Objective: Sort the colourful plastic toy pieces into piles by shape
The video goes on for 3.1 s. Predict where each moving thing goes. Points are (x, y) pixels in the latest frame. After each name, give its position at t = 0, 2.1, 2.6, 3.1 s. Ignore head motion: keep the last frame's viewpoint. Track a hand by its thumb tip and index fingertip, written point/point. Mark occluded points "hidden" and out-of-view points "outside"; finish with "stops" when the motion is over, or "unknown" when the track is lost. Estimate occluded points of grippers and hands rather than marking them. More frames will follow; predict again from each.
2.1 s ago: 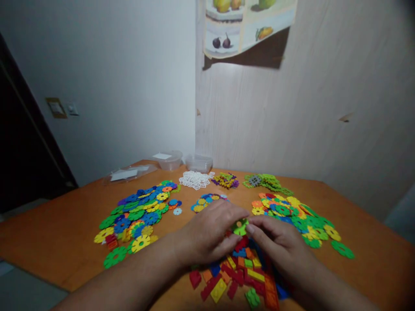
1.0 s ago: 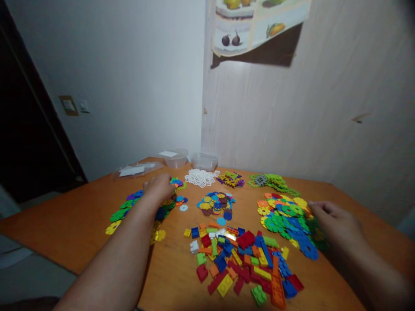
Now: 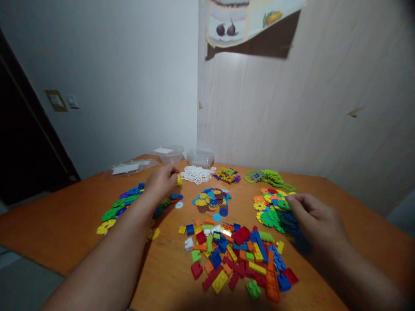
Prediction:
left hand: (177, 177)/(180, 176) (171, 190)/(174, 184) (169, 186)/(170, 185) (211, 187)/(218, 181)

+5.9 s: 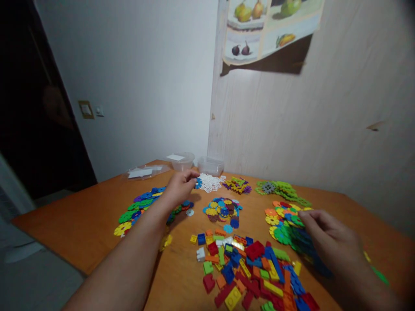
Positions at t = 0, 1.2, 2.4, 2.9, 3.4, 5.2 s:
blue flower disc: (198, 183) (314, 219) (302, 220) (302, 220) (302, 220) hidden
left hand: (195, 181)/(200, 178) (225, 191)/(225, 192) (234, 228)/(232, 230) (233, 229)/(234, 232) (235, 233)/(235, 240) (200, 172)/(199, 174)
right hand: (295, 216)/(295, 225) (312, 213)/(318, 225) (269, 303)/(256, 238) (268, 299)/(255, 238) (259, 300)/(248, 239) (286, 231)/(295, 241)

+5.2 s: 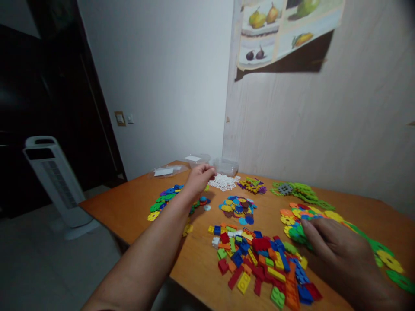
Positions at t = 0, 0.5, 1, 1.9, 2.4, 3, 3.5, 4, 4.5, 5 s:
lime green lattice piece: hidden hidden hidden hidden hidden (207, 186) (207, 187) (207, 177) (260, 175) (287, 179)
left hand: (217, 171)/(215, 172) (195, 186)/(196, 187) (201, 196)/(196, 196) (203, 235)/(206, 231) (181, 200)/(184, 199) (202, 194)/(204, 193) (207, 191)/(203, 190) (209, 177)/(208, 178) (261, 176)/(258, 176) (294, 179)/(290, 177)

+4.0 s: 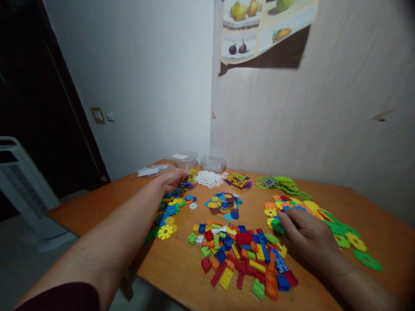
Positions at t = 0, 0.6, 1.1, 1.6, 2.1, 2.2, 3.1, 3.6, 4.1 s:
lime green lattice piece: (193, 175) (245, 170) (271, 173) (275, 170) (272, 174) (272, 174) hidden hidden hidden
left hand: (194, 175)/(194, 176) (246, 171)/(243, 172) (277, 173)/(273, 171) (276, 167)/(273, 169) (272, 168)/(268, 170) (272, 168)/(268, 171) (268, 174)/(266, 174) unknown
right hand: (278, 218)/(285, 229) (286, 212)/(293, 226) (304, 203)/(306, 217) (301, 204)/(304, 219) (300, 204)/(303, 218) (300, 204)/(303, 218) (306, 202)/(306, 216) (319, 199)/(315, 211) (317, 201)/(316, 214)

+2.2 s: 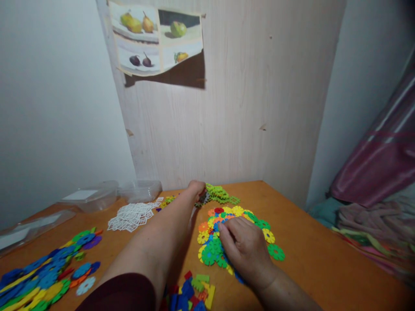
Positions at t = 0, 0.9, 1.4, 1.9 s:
right hand: (222, 226)/(228, 241) (226, 222)/(230, 236) (236, 214)/(237, 227) (234, 217)/(238, 229)

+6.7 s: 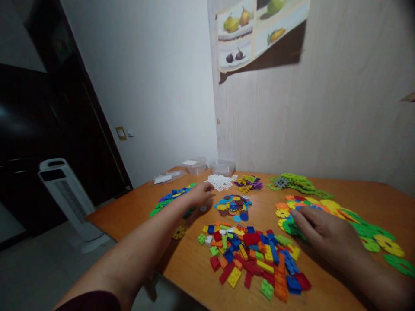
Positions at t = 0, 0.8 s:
left hand: (213, 195)/(214, 193) (203, 202)/(204, 202)

